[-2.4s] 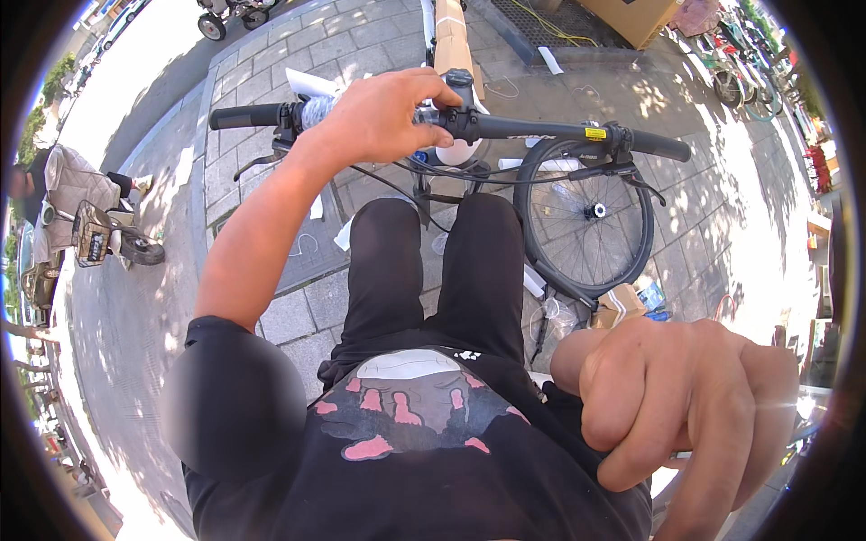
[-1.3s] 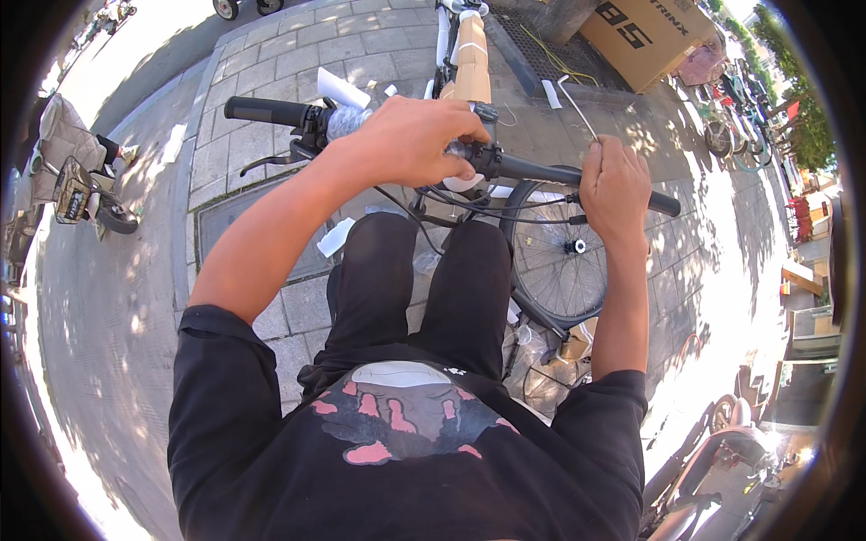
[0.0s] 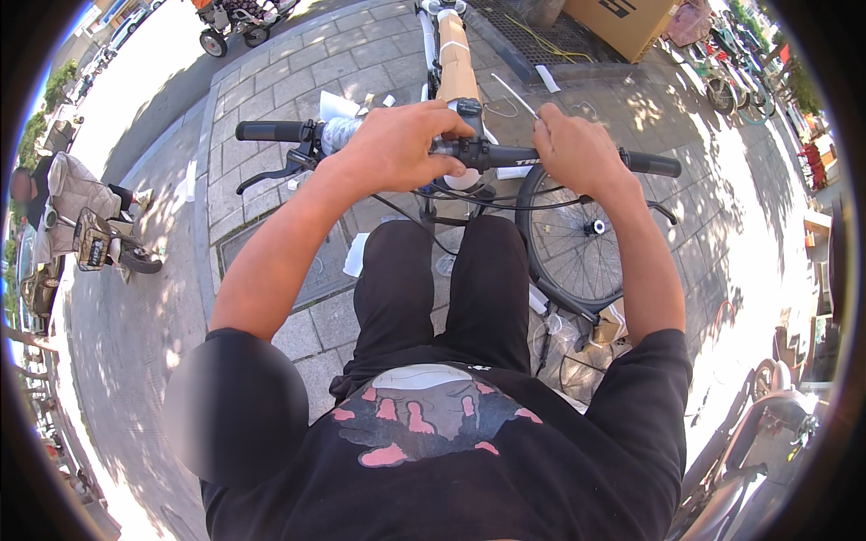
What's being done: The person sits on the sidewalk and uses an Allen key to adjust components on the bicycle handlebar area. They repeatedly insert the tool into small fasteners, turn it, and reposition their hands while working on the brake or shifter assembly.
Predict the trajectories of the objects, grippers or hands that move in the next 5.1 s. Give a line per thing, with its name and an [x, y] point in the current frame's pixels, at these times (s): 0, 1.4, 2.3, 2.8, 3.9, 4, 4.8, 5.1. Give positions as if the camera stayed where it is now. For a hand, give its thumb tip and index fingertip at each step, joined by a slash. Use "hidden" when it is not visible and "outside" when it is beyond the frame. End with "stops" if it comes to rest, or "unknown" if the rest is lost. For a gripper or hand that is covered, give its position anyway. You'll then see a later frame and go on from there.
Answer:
silver Allen key: [514, 96] [512, 84] [563, 284] [513, 317] [496, 261] [500, 251] [517, 200] [490, 203]
right hand: [541, 124]/[550, 127] [538, 126]/[547, 127] [521, 257]/[517, 246] [515, 310]/[492, 301] [527, 314]/[510, 296] [532, 304]/[516, 283] [542, 254]/[530, 231] [488, 262]/[486, 237]

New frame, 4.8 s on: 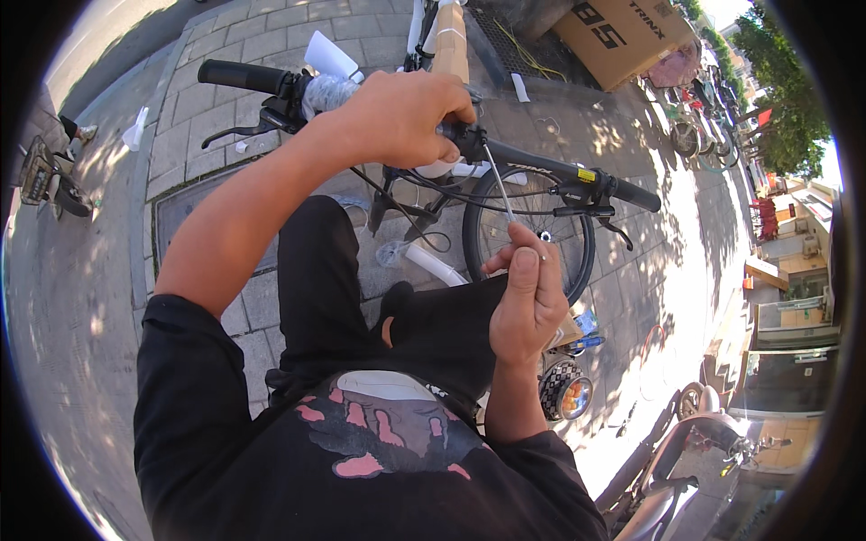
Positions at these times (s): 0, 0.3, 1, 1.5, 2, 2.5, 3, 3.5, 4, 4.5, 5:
silver Allen key: [503, 193] [478, 191] [480, 190] [485, 180] [511, 185] [493, 184] [485, 189] [479, 193] [489, 183] [489, 192] [483, 188]
black bicycle handlebar: [467, 141] [464, 140] [468, 141] [468, 139] [470, 138] [457, 134] [448, 133] [451, 133] [458, 135] [466, 138] [466, 138]
right hand: [522, 252]/[510, 227] [468, 253]/[467, 226] [459, 259]/[454, 225] [469, 246]/[475, 197] [503, 239]/[508, 215] [470, 244]/[501, 252] [512, 232]/[494, 208] [467, 267]/[455, 232] [467, 251]/[470, 215] [512, 242]/[496, 217] [472, 251]/[469, 219]

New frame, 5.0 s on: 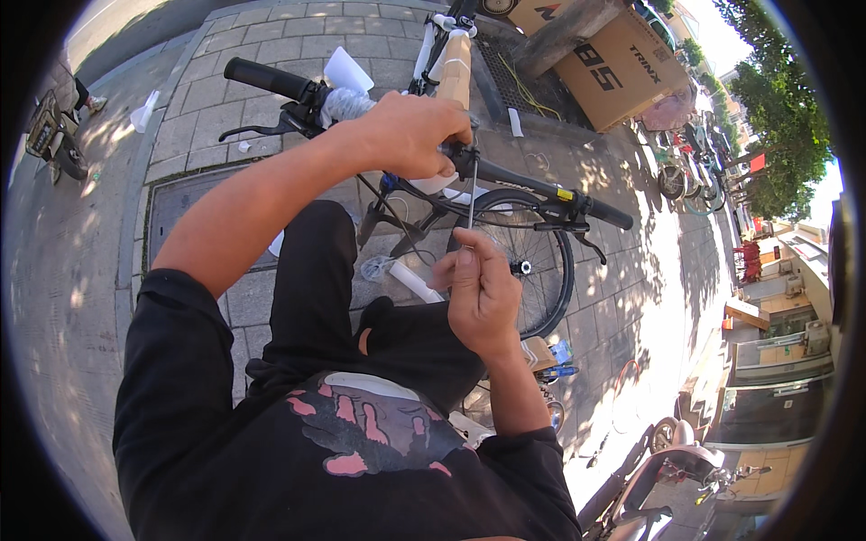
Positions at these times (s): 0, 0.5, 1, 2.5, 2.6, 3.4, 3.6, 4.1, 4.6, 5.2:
silver Allen key: [472, 203] [477, 204] [478, 209] [478, 201] [484, 204] [480, 201] [477, 206] [456, 229] [436, 227] [436, 223]
left hand: [444, 171]/[456, 141] [445, 171]/[458, 141] [443, 171]/[456, 141] [445, 170]/[458, 142] [445, 170]/[458, 142] [430, 166]/[436, 139] [398, 142]/[412, 119] [419, 174]/[425, 150] [438, 210]/[446, 223] [439, 208]/[448, 221]
right hand: [458, 259]/[457, 230] [452, 266]/[464, 238] [505, 256]/[493, 235] [456, 254]/[466, 232] [466, 249]/[473, 236] [516, 250]/[486, 230] [502, 253]/[471, 236] [465, 285]/[442, 275] [442, 278]/[426, 271] [448, 275]/[428, 266]

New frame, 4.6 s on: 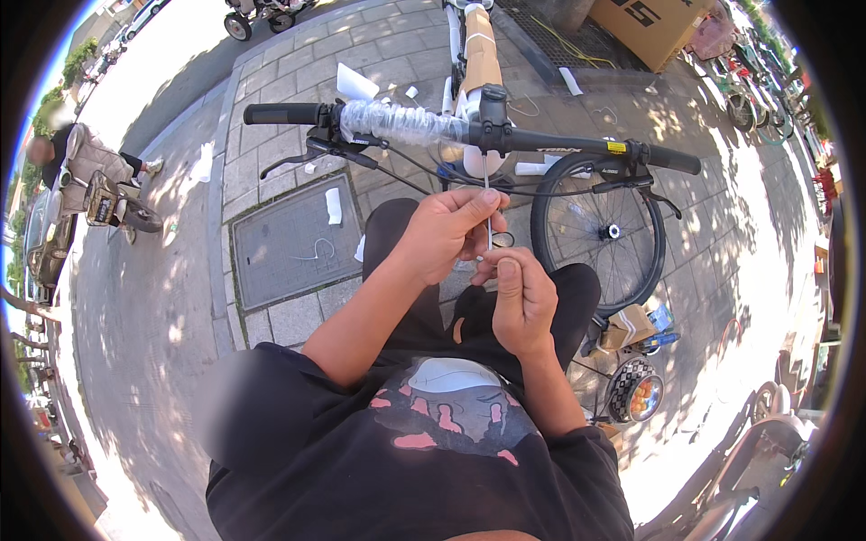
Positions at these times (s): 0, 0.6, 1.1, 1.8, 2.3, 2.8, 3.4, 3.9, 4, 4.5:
left hand: [487, 193]/[501, 203] [488, 190]/[504, 200] [500, 207]/[515, 212] [497, 203]/[512, 216] [489, 203]/[503, 215] [484, 196]/[496, 207] [480, 189]/[493, 205] [484, 193]/[492, 208] [486, 194]/[493, 210] [484, 182]/[492, 202]
right hand: [502, 262]/[486, 258] [507, 258]/[487, 252] [504, 265]/[512, 259] [521, 255]/[490, 271] [481, 257]/[473, 268] [485, 251]/[482, 255] [471, 250]/[464, 262] [465, 265]/[492, 259] [469, 266]/[495, 260] [490, 252]/[482, 267]

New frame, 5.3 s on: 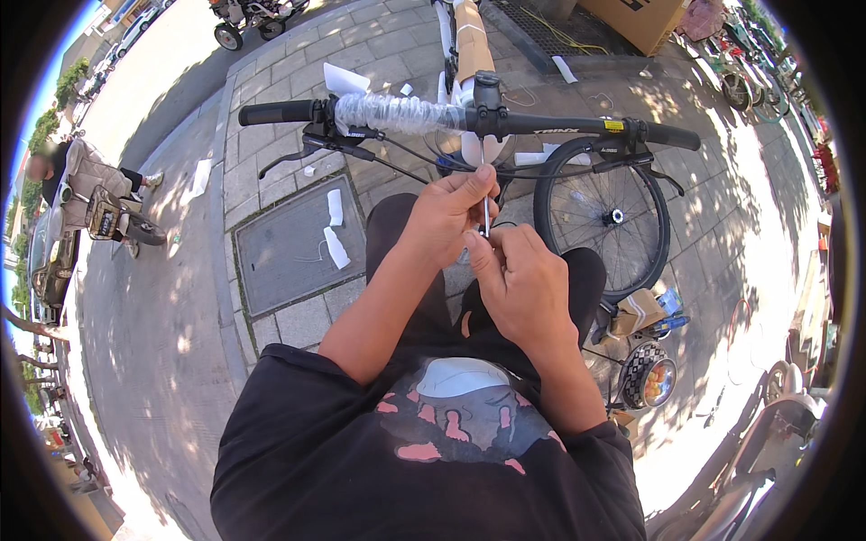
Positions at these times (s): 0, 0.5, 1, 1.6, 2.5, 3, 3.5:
silver Allen key: [486, 192] [487, 200] [487, 200] [510, 195] [510, 189] [502, 190] [499, 189]
left hand: [481, 162]/[489, 190] [490, 166]/[491, 189] [493, 162]/[495, 183] [519, 157]/[515, 184] [512, 179]/[523, 184] [513, 175]/[520, 184] [501, 181]/[505, 191]
right hand: [475, 241]/[487, 247] [486, 250]/[503, 257] [473, 240]/[474, 242] [489, 237]/[515, 237] [517, 228]/[532, 234] [512, 218]/[498, 237] [502, 233]/[511, 239]

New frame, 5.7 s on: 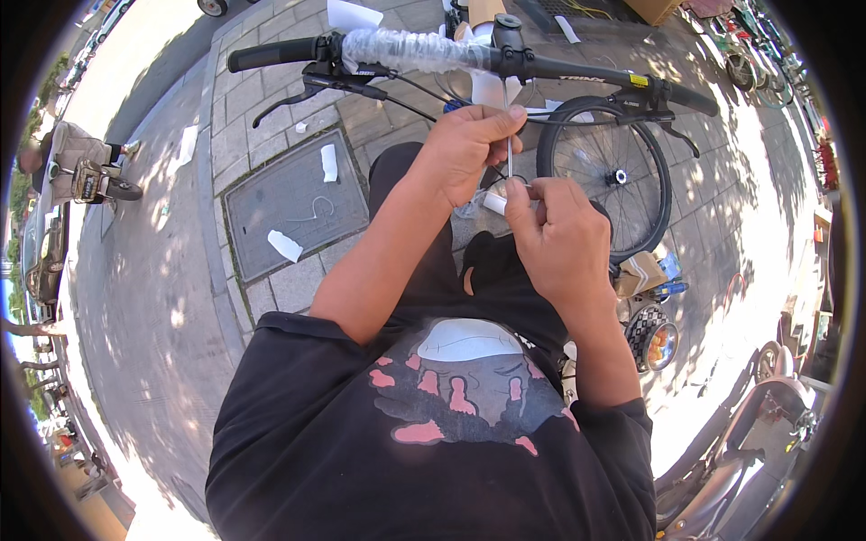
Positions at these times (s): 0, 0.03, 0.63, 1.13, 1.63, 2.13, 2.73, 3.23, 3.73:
silver Allen key: [510, 142] [510, 144] [482, 139] [409, 191] [404, 194] [445, 207] [460, 224] [468, 221] hidden
small orange-red fruit: hidden hidden hidden hidden hidden hidden [687, 223] [488, 349] hidden
left hand: [520, 107]/[512, 129] [520, 108]/[512, 129] [492, 96]/[485, 110] [419, 172]/[410, 188] [414, 178]/[401, 193] [458, 201]/[446, 209] [478, 217]/[466, 221] [473, 241]/[459, 239] [467, 247]/[455, 242]
right hand: [514, 190]/[523, 207] [511, 192]/[532, 208] [480, 186]/[500, 206] [658, 331]/[654, 329] [654, 340]/[656, 337] [651, 335]/[649, 334] [697, 232]/[688, 213] [518, 403]/[503, 263] [369, 537]/[371, 498]

